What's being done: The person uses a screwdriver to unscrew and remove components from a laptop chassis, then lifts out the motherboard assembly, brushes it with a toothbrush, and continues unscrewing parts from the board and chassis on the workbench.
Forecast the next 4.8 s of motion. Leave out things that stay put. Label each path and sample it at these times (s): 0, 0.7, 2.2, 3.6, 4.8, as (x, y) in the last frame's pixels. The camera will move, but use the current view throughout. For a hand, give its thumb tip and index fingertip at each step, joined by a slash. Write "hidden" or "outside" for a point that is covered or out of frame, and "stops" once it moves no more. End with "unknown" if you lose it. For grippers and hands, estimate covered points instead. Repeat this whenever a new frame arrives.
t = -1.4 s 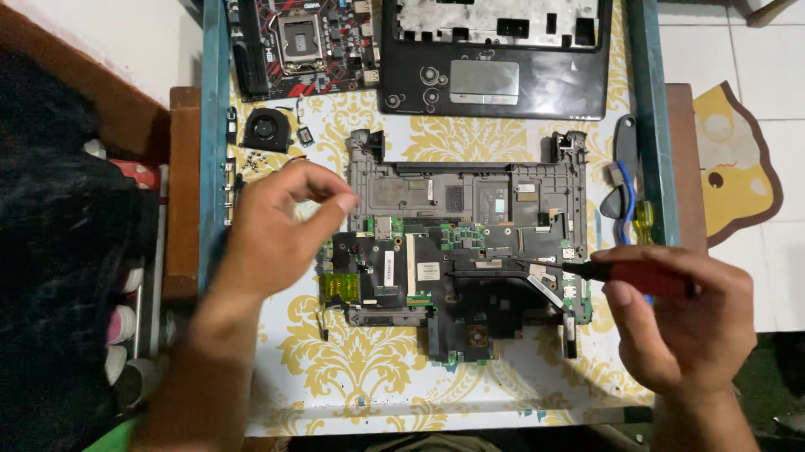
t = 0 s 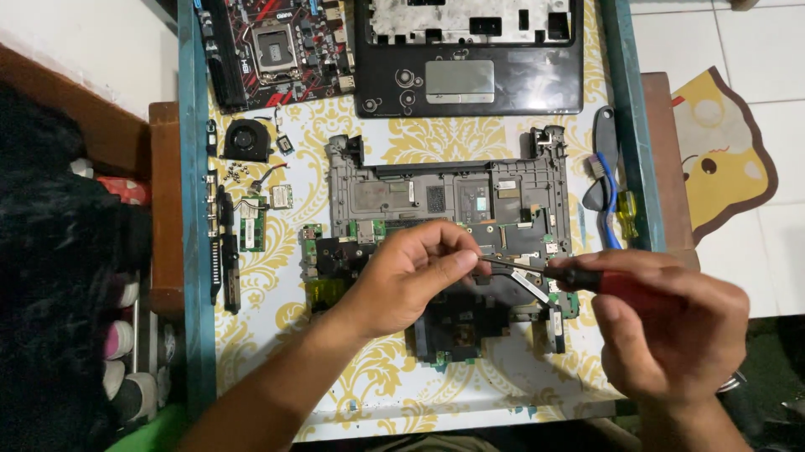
red-handled screwdriver: (604, 281) (479, 252) (613, 279) (605, 292) (597, 292)
left hand: (468, 263)/(475, 262) (418, 272)/(425, 258) (519, 292)/(541, 275) (543, 271)/(531, 282) (546, 248)/(545, 244)
right hand: (606, 302)/(664, 276) (473, 267)/(475, 240) (598, 290)/(628, 257) (592, 301)/(612, 276) (587, 304)/(591, 280)

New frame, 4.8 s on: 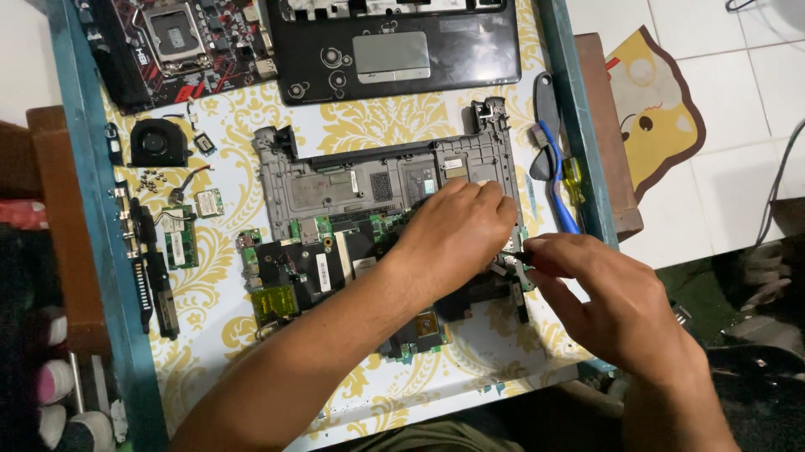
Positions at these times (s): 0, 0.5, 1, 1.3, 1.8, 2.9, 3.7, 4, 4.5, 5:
red-handled screwdriver: (543, 261) (540, 256) (544, 253) (546, 254) (542, 257) (519, 249) (522, 238) (519, 246) (524, 247) (534, 255)
left hand: (493, 220)/(492, 216) (490, 227)/(489, 228) (453, 263)/(485, 246) (458, 273)/(487, 244) (457, 259)/(483, 244) (481, 265)/(490, 240) (523, 267)/(531, 177) (508, 259)/(540, 185) (516, 259)/(544, 179) (537, 279)/(550, 186)
right hand: (536, 274)/(536, 250) (538, 271)/(537, 244) (539, 268)/(544, 237) (539, 269)/(546, 238) (535, 269)/(544, 247) (517, 241)/(527, 234) (551, 257)/(539, 228) (553, 267)/(533, 238) (539, 263)/(525, 219) (525, 271)/(571, 250)

